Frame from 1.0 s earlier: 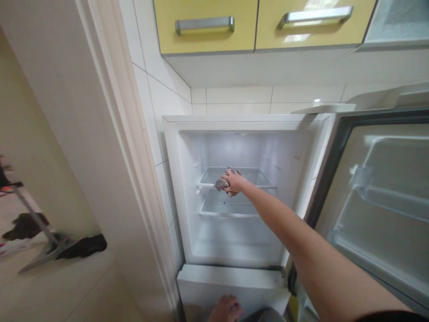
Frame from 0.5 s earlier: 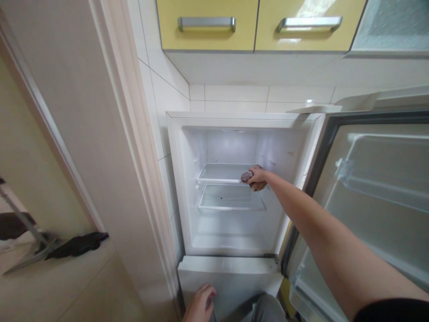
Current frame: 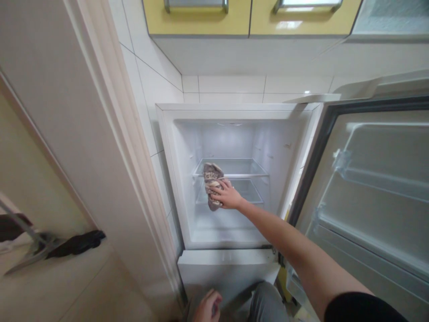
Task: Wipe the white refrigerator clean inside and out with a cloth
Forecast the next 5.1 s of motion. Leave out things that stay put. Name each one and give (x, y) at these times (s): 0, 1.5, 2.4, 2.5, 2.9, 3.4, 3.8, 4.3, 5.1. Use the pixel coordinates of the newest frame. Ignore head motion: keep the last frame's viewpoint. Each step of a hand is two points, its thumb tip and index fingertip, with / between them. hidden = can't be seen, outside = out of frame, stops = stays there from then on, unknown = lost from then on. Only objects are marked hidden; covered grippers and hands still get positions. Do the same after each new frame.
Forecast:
brown patterned cleaning cloth: (214, 184) (226, 197) (225, 193) (218, 192) (209, 190) (210, 183) (217, 187) (247, 184) (233, 193)
left hand: (216, 312)/(222, 306) (229, 199)/(226, 191) (228, 192)/(225, 185) (221, 192)/(218, 184) (214, 188)/(208, 182) (216, 185)/(212, 183) (224, 187)/(219, 183) (253, 182)/(251, 181) (239, 195)/(235, 187)
right hand: (218, 204)/(211, 197) (244, 226)/(245, 224) stops

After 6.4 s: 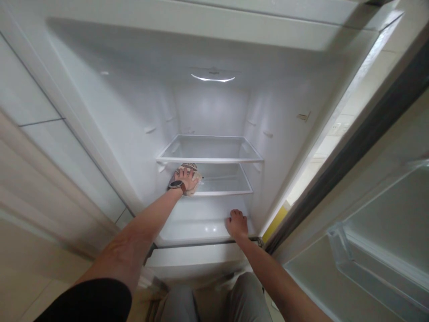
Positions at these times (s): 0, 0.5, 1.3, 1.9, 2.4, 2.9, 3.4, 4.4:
brown patterned cleaning cloth: (190, 178) (199, 172) (229, 178) (189, 176) (191, 178) (191, 179) (194, 175) (200, 180)
left hand: (197, 179)/(191, 170) (210, 172)/(203, 165) (238, 179)/(234, 169) (200, 175)/(194, 167) (201, 179)/(195, 171) (202, 179)/(196, 170) (204, 177)/(198, 168) (207, 183)/(206, 173)

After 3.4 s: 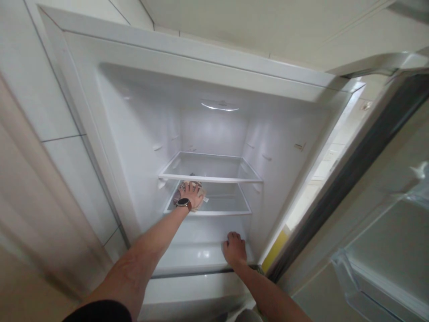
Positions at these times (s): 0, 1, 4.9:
brown patterned cleaning cloth: (192, 192) (198, 198) (256, 142)
left hand: (202, 195)/(197, 185) (206, 202)/(204, 191) (255, 138)/(253, 131)

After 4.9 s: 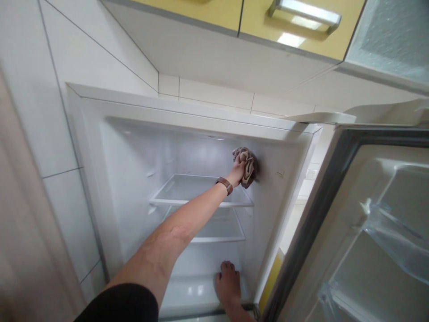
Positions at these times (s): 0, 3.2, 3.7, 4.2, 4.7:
brown patterned cleaning cloth: (246, 166) (205, 155) (201, 154) (196, 153) (192, 152)
left hand: (244, 163)/(243, 156) (184, 193)/(185, 189) stops
right hand: (222, 275)/(221, 265) (209, 146)/(212, 146) unknown

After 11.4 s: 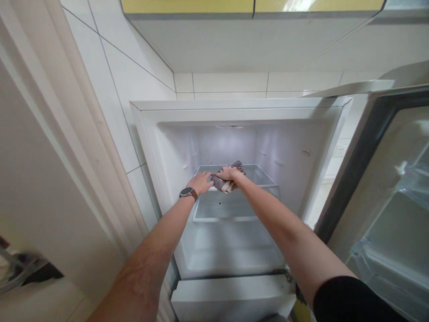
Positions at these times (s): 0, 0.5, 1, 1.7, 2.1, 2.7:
brown patterned cleaning cloth: hidden hidden hidden (272, 157) (267, 170) (246, 177)

